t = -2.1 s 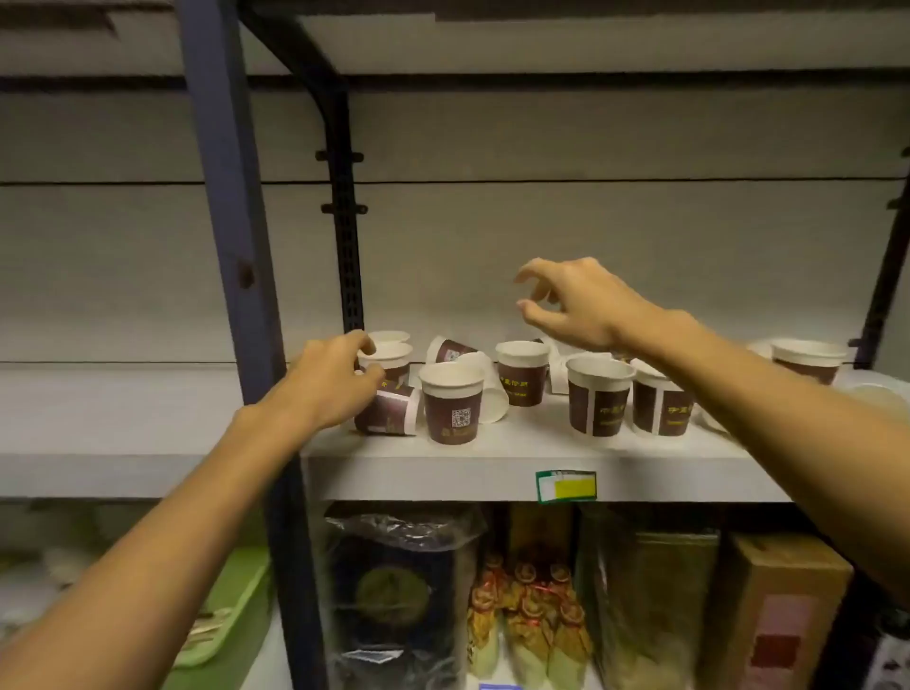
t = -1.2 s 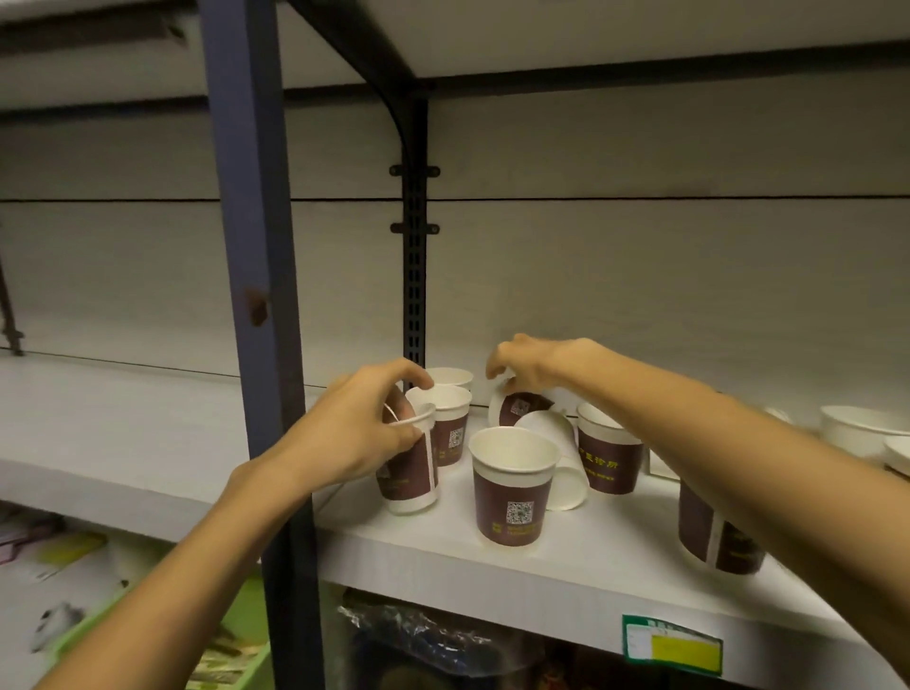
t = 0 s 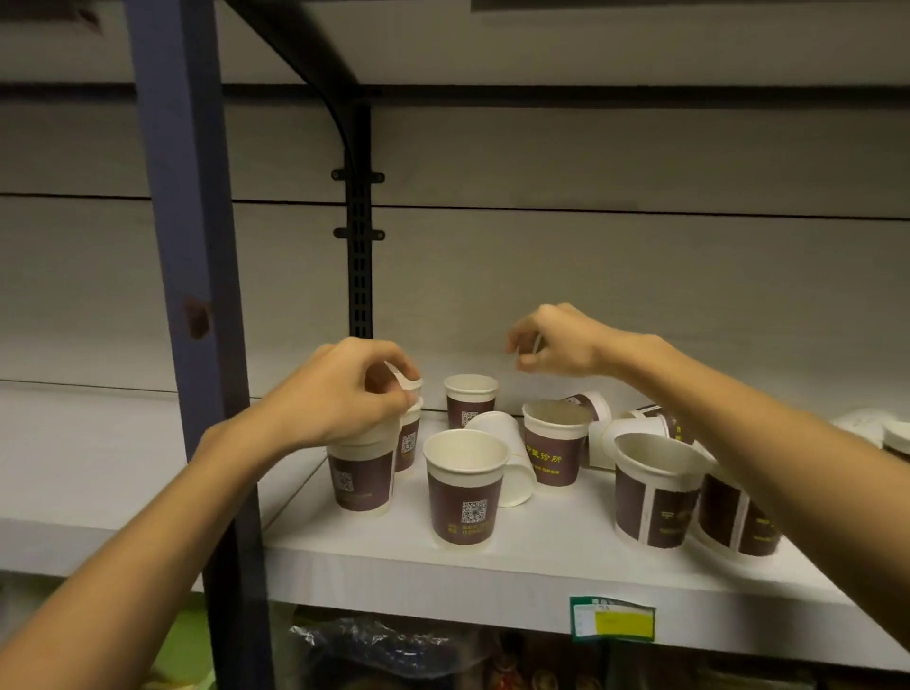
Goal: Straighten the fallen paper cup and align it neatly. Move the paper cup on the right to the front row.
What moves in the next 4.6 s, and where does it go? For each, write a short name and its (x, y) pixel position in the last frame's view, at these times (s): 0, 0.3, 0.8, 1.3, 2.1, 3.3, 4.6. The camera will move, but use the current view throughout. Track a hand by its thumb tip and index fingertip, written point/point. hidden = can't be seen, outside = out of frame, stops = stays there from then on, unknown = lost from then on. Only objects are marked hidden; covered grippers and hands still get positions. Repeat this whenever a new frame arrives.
white paper cup with yellow pattern: (506, 455) (506, 455) (506, 458) (492, 411) (469, 435) stops
white paper cup with yellow pattern: (614, 441) (614, 441) (619, 438) (634, 415) (625, 420) stops
brown paper cup: (586, 410) (586, 410) (586, 410) (586, 410) (586, 410) (578, 398) (572, 392)
brown paper cup: (657, 423) (657, 423) (657, 423) (657, 423) (657, 423) (674, 398) (675, 411)
white paper cup with yellow pattern: (872, 540) (872, 540) (872, 540) (872, 540) (872, 540) (872, 540) outside
left hand: (420, 391)/(426, 378) (464, 397)/(468, 385) (492, 420)/(493, 413) (493, 383)/(500, 380) (557, 379)/(559, 372) (568, 392)/(564, 383) outside
right hand: (520, 360)/(510, 351) (601, 373)/(591, 362) (633, 423)/(650, 421) (633, 393)/(618, 371) (675, 383)/(667, 367) (671, 380)/(649, 358) outside

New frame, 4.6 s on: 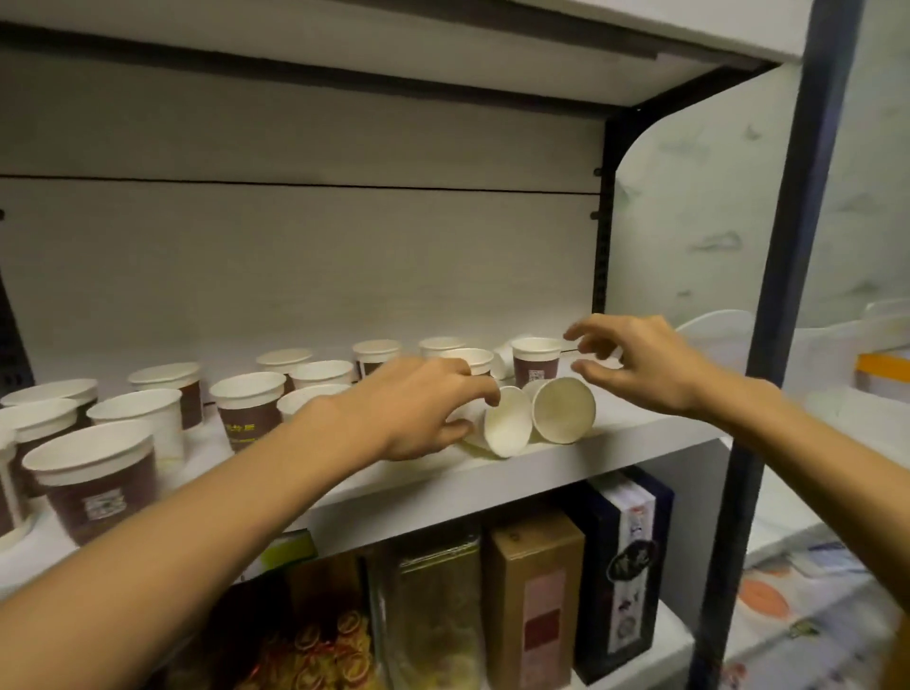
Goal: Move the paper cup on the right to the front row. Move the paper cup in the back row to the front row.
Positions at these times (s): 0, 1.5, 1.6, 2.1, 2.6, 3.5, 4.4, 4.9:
white paper cup with yellow pattern: (506, 359) (529, 344) (526, 343) (509, 337) stops
left hand: (476, 424)/(502, 394) (511, 338)/(492, 348) (501, 333)/(485, 342) (464, 326)/(447, 333) (301, 329)/(276, 327) outside (44, 388)/(46, 386) (166, 385)/(138, 394)
right hand: (570, 365)/(562, 335) (529, 338)/(531, 328) (523, 342)/(526, 333) (525, 340)/(516, 336) (480, 290)/(468, 269) (133, 426)/(156, 387) (136, 376)/(150, 350) (289, 323)/(293, 314)

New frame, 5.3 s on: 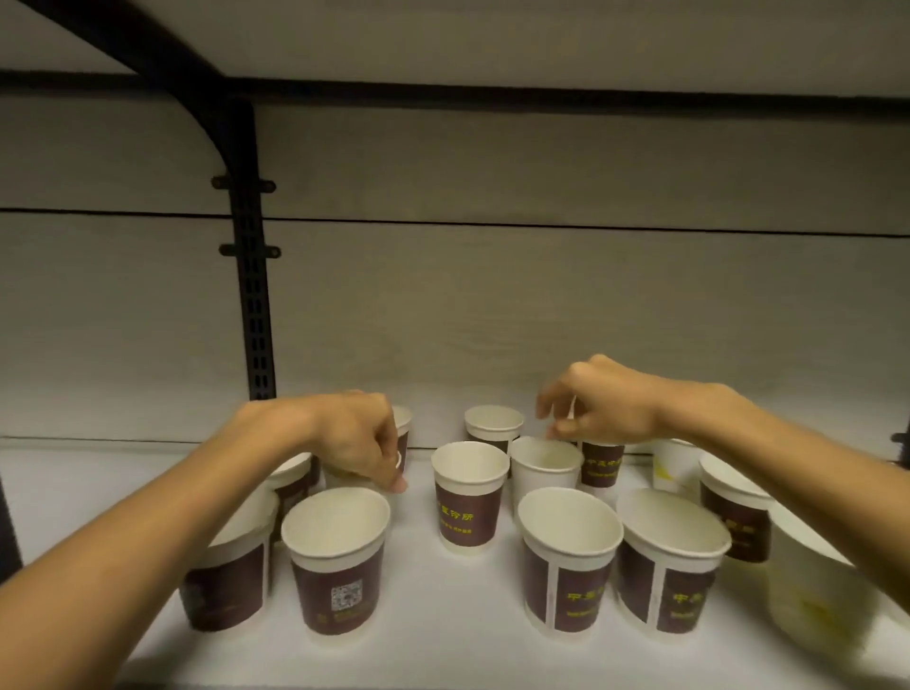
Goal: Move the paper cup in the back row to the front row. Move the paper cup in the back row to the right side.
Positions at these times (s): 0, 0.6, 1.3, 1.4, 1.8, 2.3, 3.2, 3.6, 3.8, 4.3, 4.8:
white paper cup with yellow pattern: (355, 472) (379, 453) (695, 380) (801, 392) outside outside stops
white paper cup with yellow pattern: (545, 467) (549, 457) outside outside outside outside outside stops
brown paper cup: (739, 508) (739, 508) (739, 508) (739, 508) (739, 508) (739, 508) (735, 477) (707, 449) (693, 410) (517, 374) (384, 428)
brown paper cup: (838, 485) (838, 485) (838, 485) (838, 485) (838, 485) (837, 488) (835, 492) (828, 446) (822, 398) (681, 369) (591, 390)
left hand: (405, 487)/(370, 479) (394, 430)/(379, 433) (727, 367)/(711, 344) (847, 383)/(810, 358) outside outside (701, 477)/(739, 481) (723, 447)/(705, 433) (708, 398)/(686, 385) (510, 366)/(502, 346) (374, 408)/(379, 397)
right hand: (544, 432)/(536, 418) (559, 454)/(556, 449) outside outside outside outside outside/(889, 481) (908, 449)/(883, 438) (909, 397)/(883, 383) (756, 372)/(738, 359) (632, 386)/(616, 371)

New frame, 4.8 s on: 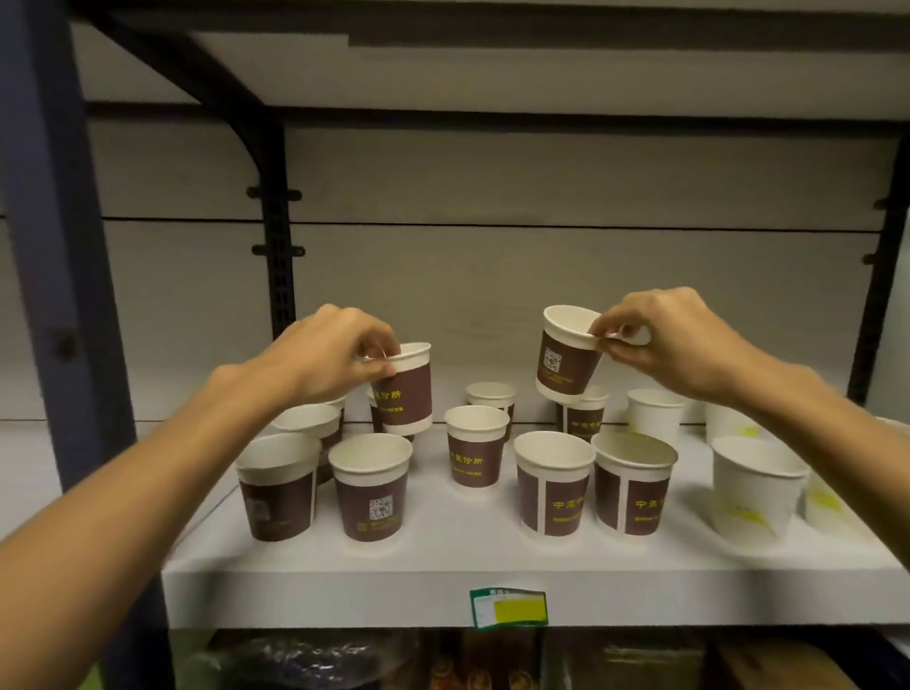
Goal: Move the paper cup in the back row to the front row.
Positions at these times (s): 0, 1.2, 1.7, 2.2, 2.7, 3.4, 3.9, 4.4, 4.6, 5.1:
white paper cup with yellow pattern: (872, 454) (872, 454) (872, 454) (872, 454) (872, 454) (873, 457) (723, 410) (682, 430) stops
white paper cup with yellow pattern: outside outside outside outside outside outside (820, 409) (777, 428) stops
brown paper cup: (402, 388) (399, 441) (397, 430) stops
brown paper cup: (570, 353) (601, 419) stops
brown paper cup: (476, 447) (476, 447) (482, 445) (533, 419) hidden hidden hidden hidden hidden hidden
left hand: (396, 367)/(399, 359) (419, 407)/(415, 407) (473, 432)/(470, 432) (523, 416)/(524, 406) (719, 378)/(718, 372) (887, 447)/(864, 437) (743, 399)/(723, 398) (707, 395)/(694, 384) (658, 372)/(635, 355) (309, 425)/(300, 400)
right hand: (599, 343)/(588, 334) (633, 420)/(609, 403) (629, 406)/(616, 389) (734, 388)/(711, 376) outside outside (835, 411)/(821, 405) (825, 390)/(799, 369) (755, 379)/(739, 346) (395, 430)/(417, 389)

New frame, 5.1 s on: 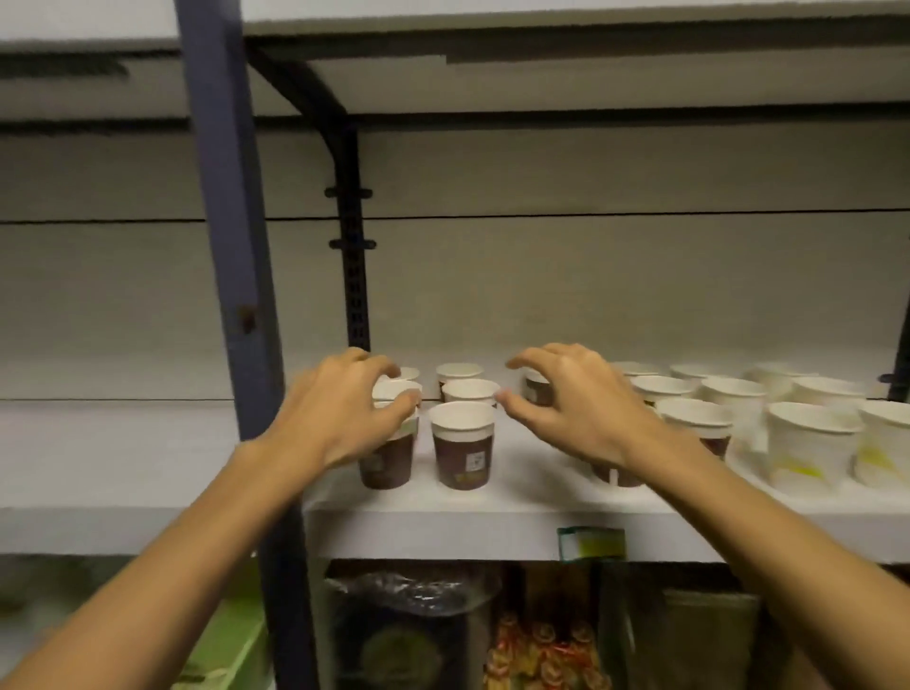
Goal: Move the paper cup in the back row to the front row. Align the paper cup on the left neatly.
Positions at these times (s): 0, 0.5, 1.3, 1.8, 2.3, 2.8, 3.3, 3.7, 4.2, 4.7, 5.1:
brown paper cup: (387, 452) (387, 452) (375, 428) (370, 431) (374, 433) stops
left hand: (418, 388)/(401, 370) (395, 394)/(366, 368) (414, 418)/(358, 373) (411, 429)/(348, 377) (409, 444)/(363, 391) (410, 444)/(362, 393) (403, 402)/(367, 351) (489, 434)/(439, 368) (498, 432)/(435, 373) (500, 442)/(458, 402) (495, 448)/(456, 404)
right hand: (495, 390)/(504, 358) (464, 377)/(476, 362) (397, 381)/(388, 380) (404, 393)/(389, 380) (397, 388)/(386, 378) (392, 378)/(385, 372) (474, 352)/(469, 348) (489, 379)/(487, 376) (470, 381)/(457, 373) (477, 388)/(459, 384) (478, 387)/(458, 381)

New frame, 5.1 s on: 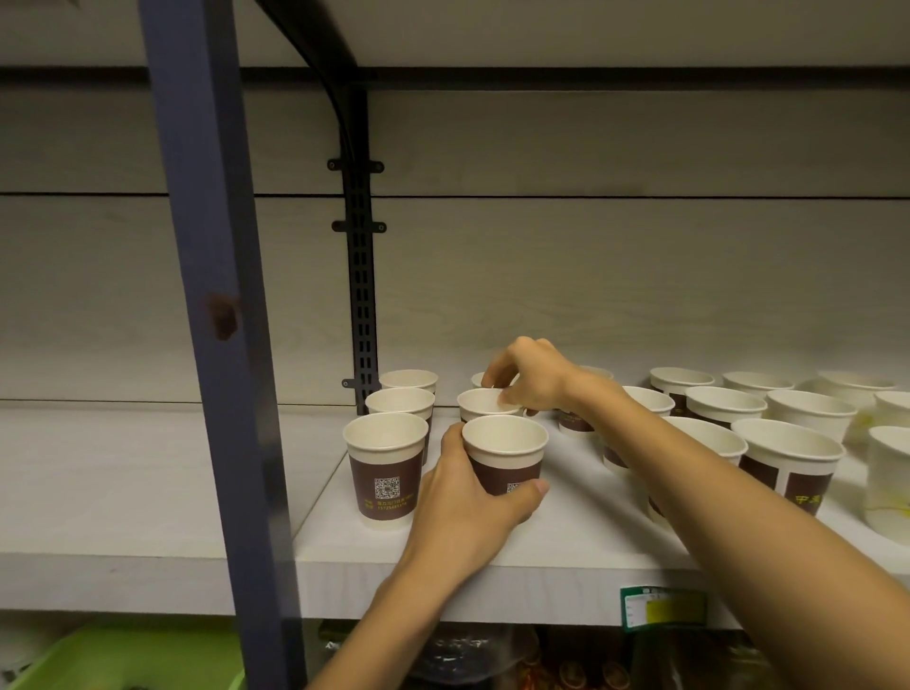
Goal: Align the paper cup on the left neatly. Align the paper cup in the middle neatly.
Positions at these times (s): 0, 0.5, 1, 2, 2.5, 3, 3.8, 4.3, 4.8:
brown paper cup: (641, 408) (641, 408) (641, 408) (641, 408) (641, 408) (641, 408) (621, 401) (623, 404) (639, 404)
brown paper cup: (697, 460) (697, 460) (697, 460) (697, 460) (697, 460) (728, 474) (693, 466) (691, 474) (671, 476)
left hand: (543, 481)/(491, 422) (544, 481)/(494, 426) (542, 506)/(509, 438) (534, 529)/(513, 445) (587, 357)/(559, 304) (758, 478)/(696, 450) (685, 463)/(656, 448) (692, 461)/(665, 448) (671, 456)/(657, 428)
right hand: (508, 397)/(484, 389) (505, 397)/(485, 383) (534, 357)/(512, 370) (559, 399)/(496, 424) (603, 344)/(604, 297) (709, 365)/(692, 348) (605, 389)/(588, 388) (606, 392)/(583, 380) (610, 379)/(593, 364)

